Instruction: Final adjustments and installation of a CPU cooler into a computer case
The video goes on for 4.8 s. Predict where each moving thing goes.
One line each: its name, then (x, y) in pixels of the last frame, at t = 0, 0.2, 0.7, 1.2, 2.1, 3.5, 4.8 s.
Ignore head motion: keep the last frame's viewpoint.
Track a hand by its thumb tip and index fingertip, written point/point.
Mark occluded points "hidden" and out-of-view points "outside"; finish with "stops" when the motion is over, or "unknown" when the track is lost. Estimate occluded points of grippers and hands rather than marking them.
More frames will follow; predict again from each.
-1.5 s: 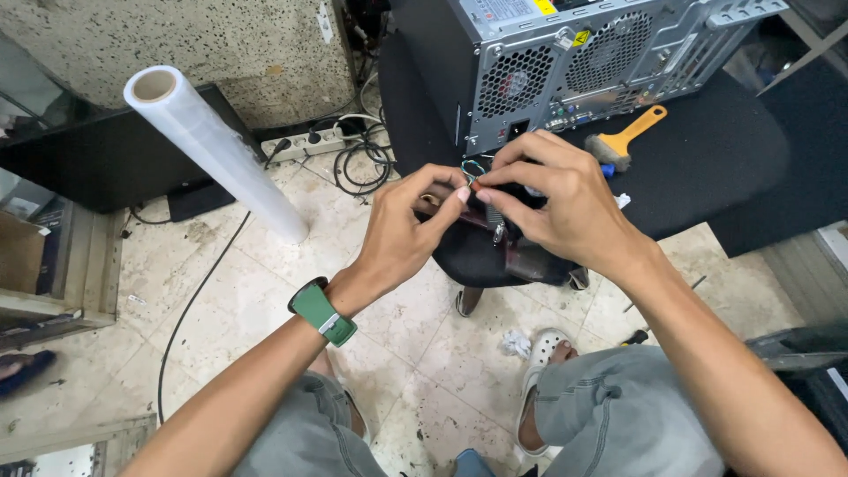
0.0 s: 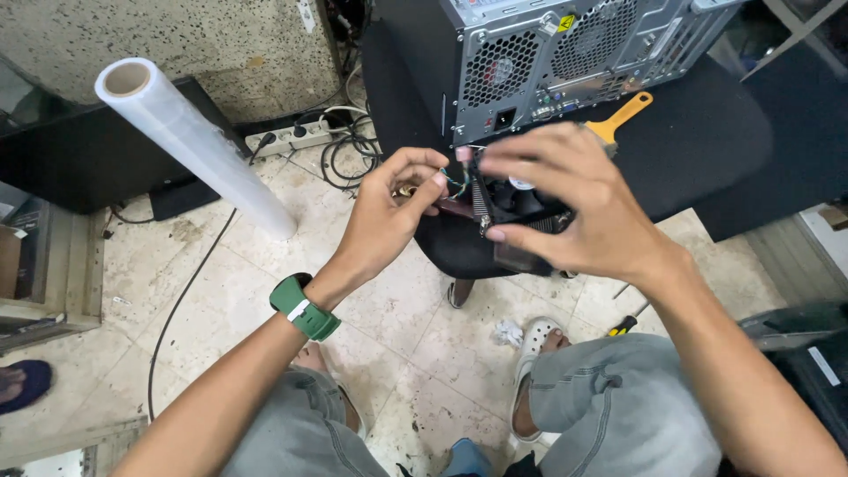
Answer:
CPU cooler with black fan and metal heatsink: (519, 196) (523, 188) (573, 205) (591, 261) (629, 279) (638, 280) (554, 334)
left hand: (443, 178)/(448, 167) (440, 175)/(450, 166) (408, 227)/(424, 203) (395, 301)/(400, 301) (467, 319)/(480, 306) (494, 409)/(502, 402) (489, 340)/(484, 345)
right hand: (486, 233)/(482, 170) (507, 239)/(519, 111) (528, 236)/(588, 152) (580, 282)/(605, 221) (728, 255)/(670, 256) (699, 242)/(616, 252) (638, 384)/(537, 277)

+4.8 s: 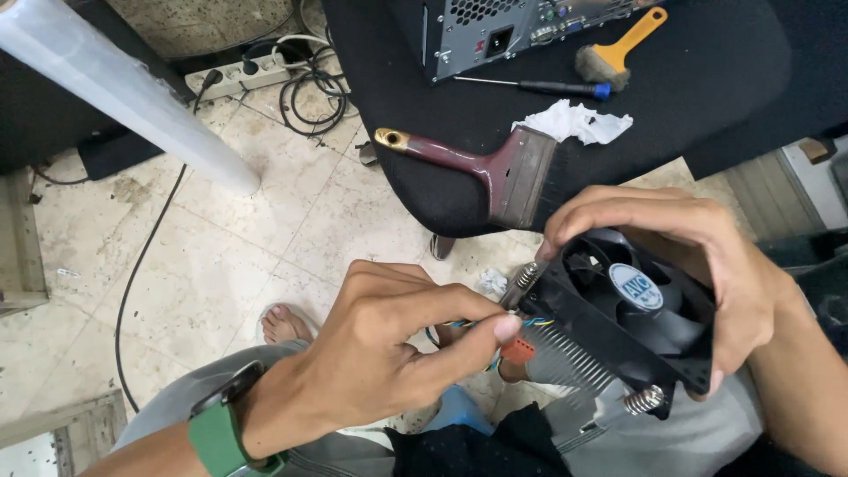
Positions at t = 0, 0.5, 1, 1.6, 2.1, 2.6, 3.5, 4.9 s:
CPU cooler with black fan and metal heatsink: (612, 325) (611, 331) (619, 332) (672, 287) (686, 304) (591, 227) (476, 212) (472, 219)
left hand: (514, 325)/(503, 327) (510, 318)/(504, 309) (512, 323)/(511, 309) (525, 360)/(514, 323) (522, 398)/(517, 356) (566, 325)/(546, 190) (454, 315)/(446, 189) (476, 272)/(419, 183)
right hand: (713, 379)/(560, 237) (697, 389)/(559, 244) (713, 388)/(567, 239) (772, 373)/(644, 183) (830, 294)/(587, 222) (686, 172)/(527, 183) (480, 334)/(554, 264) (523, 262)/(519, 256)

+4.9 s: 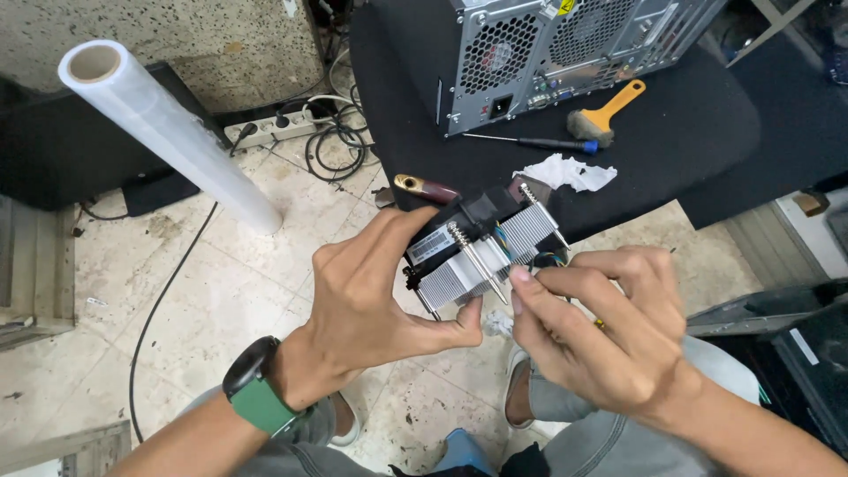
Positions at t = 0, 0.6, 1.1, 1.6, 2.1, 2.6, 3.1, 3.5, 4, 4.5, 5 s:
CPU cooler with black fan and metal heatsink: (477, 248) (480, 252) (529, 323) outside outside (790, 129) (772, 268) stops
black swivel chair: (543, 152) (543, 152) (543, 152) (543, 152) (543, 152) (543, 152) (543, 152) (540, 135) (560, 153) (558, 154) (555, 222)
open desktop computer case: (556, 48) (556, 48) (556, 48) (556, 48) (556, 48) (556, 48) (556, 48) (556, 48) (556, 48) (556, 48) (576, 16)
left hand: (480, 291)/(434, 216) (447, 283)/(435, 209) (481, 322)/(472, 249) (430, 356)/(401, 294) (500, 429)/(477, 357) (455, 405)/(450, 353) outside/(470, 379) (367, 190)/(368, 199) (383, 154)/(407, 191) (418, 179)/(421, 207) (415, 282)/(436, 294)
right hand: (519, 282)/(515, 276) (610, 235)/(597, 146) (525, 315)/(501, 242) (697, 188)/(673, 175) (835, 121)/outside (693, 131)/(729, 73) (695, 156)/(747, 63) (743, 134)/(726, 143) (740, 148)/(712, 164) (740, 159)/(722, 176) (740, 214)/(703, 216)

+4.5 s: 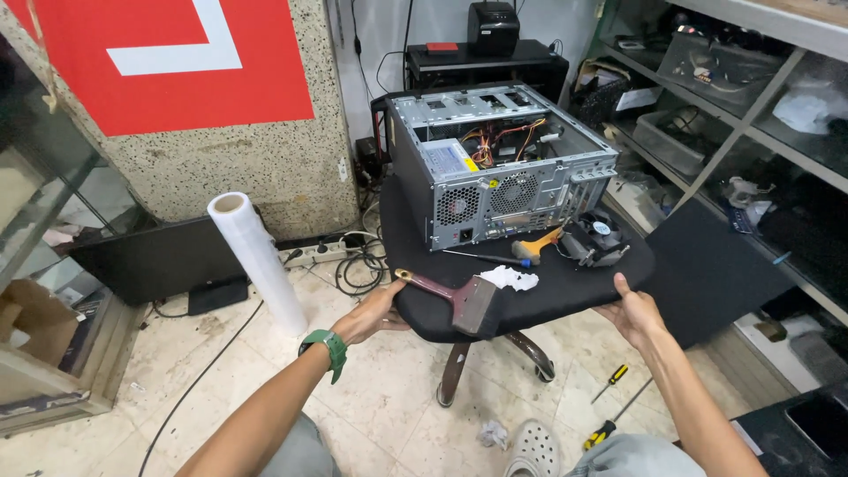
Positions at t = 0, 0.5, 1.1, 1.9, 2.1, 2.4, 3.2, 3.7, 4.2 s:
black swivel chair: (504, 265) (500, 305) (499, 347) (488, 360) (493, 367) (496, 359) (494, 337) (485, 352) (484, 375)
open desktop computer case: (493, 164) (481, 189) (468, 217) (458, 227) (464, 229) (464, 229) (463, 210) (460, 221) (469, 244)
left hand: (409, 272)/(413, 295) (400, 328)/(416, 347) (383, 408)/(386, 435) (371, 418)/(347, 438) (350, 392)/(305, 410) (337, 352)/(313, 367) (354, 299)/(354, 303) (339, 329)/(337, 326) (341, 340)/(326, 355)
right hand: (618, 270)/(622, 285) (619, 302)/(606, 308) (626, 333)/(614, 342) (614, 338)/(633, 346) (625, 337)/(671, 345) (624, 333)/(668, 331) (655, 296)/(652, 305) unknown

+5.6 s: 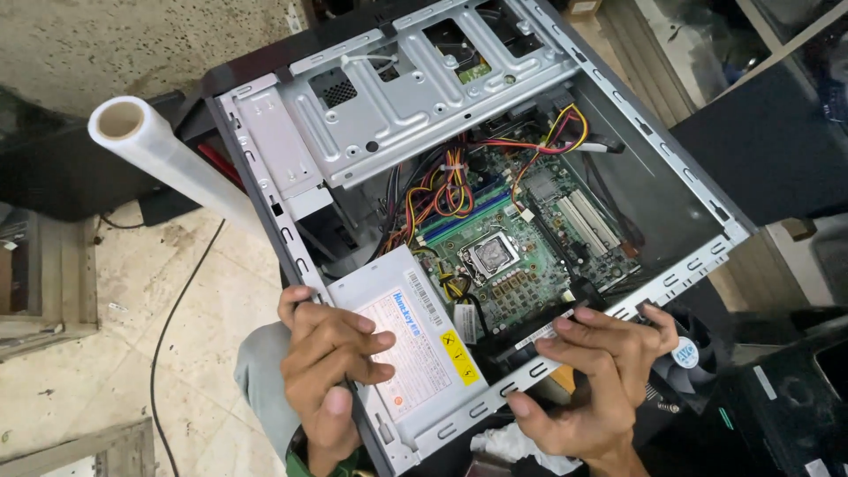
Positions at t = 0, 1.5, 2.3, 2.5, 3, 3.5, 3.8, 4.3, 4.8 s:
open desktop computer case: (470, 225) (455, 198) (456, 200) (455, 200) (455, 201) (457, 203) (456, 203) (460, 211) (482, 223)
left hand: (335, 384)/(385, 380) (382, 364)/(379, 389) (341, 367)/(380, 392) (339, 365)/(382, 394) (332, 374)/(381, 393) stops
right hand: (515, 395)/(543, 348) (529, 391)/(545, 358) (532, 390)/(547, 353) (533, 392)/(548, 352) (532, 390)/(547, 353) (534, 384)/(545, 351) (534, 384)/(544, 350) (534, 381)/(543, 348) (544, 456)/(541, 428)

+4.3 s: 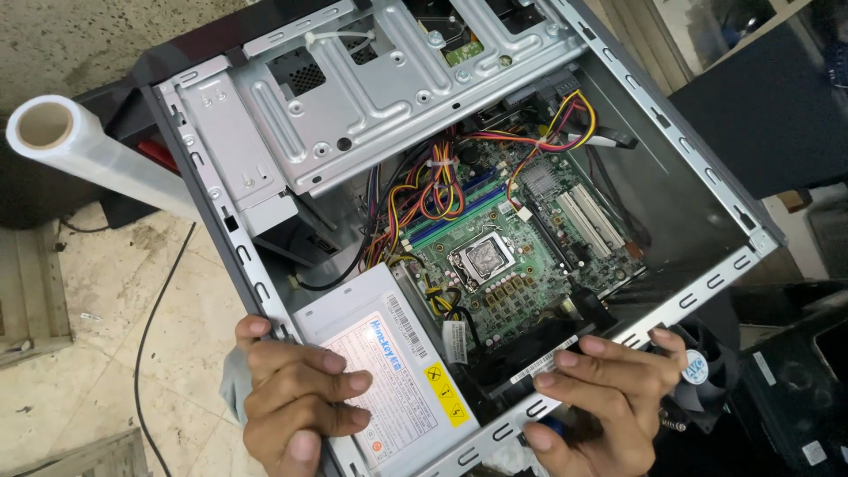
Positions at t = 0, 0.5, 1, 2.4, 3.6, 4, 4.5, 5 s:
open desktop computer case: (450, 225) (471, 237) (456, 251) stops
left hand: (301, 430)/(360, 427) (303, 432)/(364, 426) (388, 422)/(357, 435) (457, 241)/(454, 214) (442, 220)/(447, 147) (444, 219)/(428, 143) (474, 108)/(450, 75) (467, 124)/(452, 67)
right hand: (536, 423)/(545, 379) outside outside (836, 326)/outside outside (570, 300)/(581, 227) (569, 294)/(573, 217) (575, 284)/(577, 207)

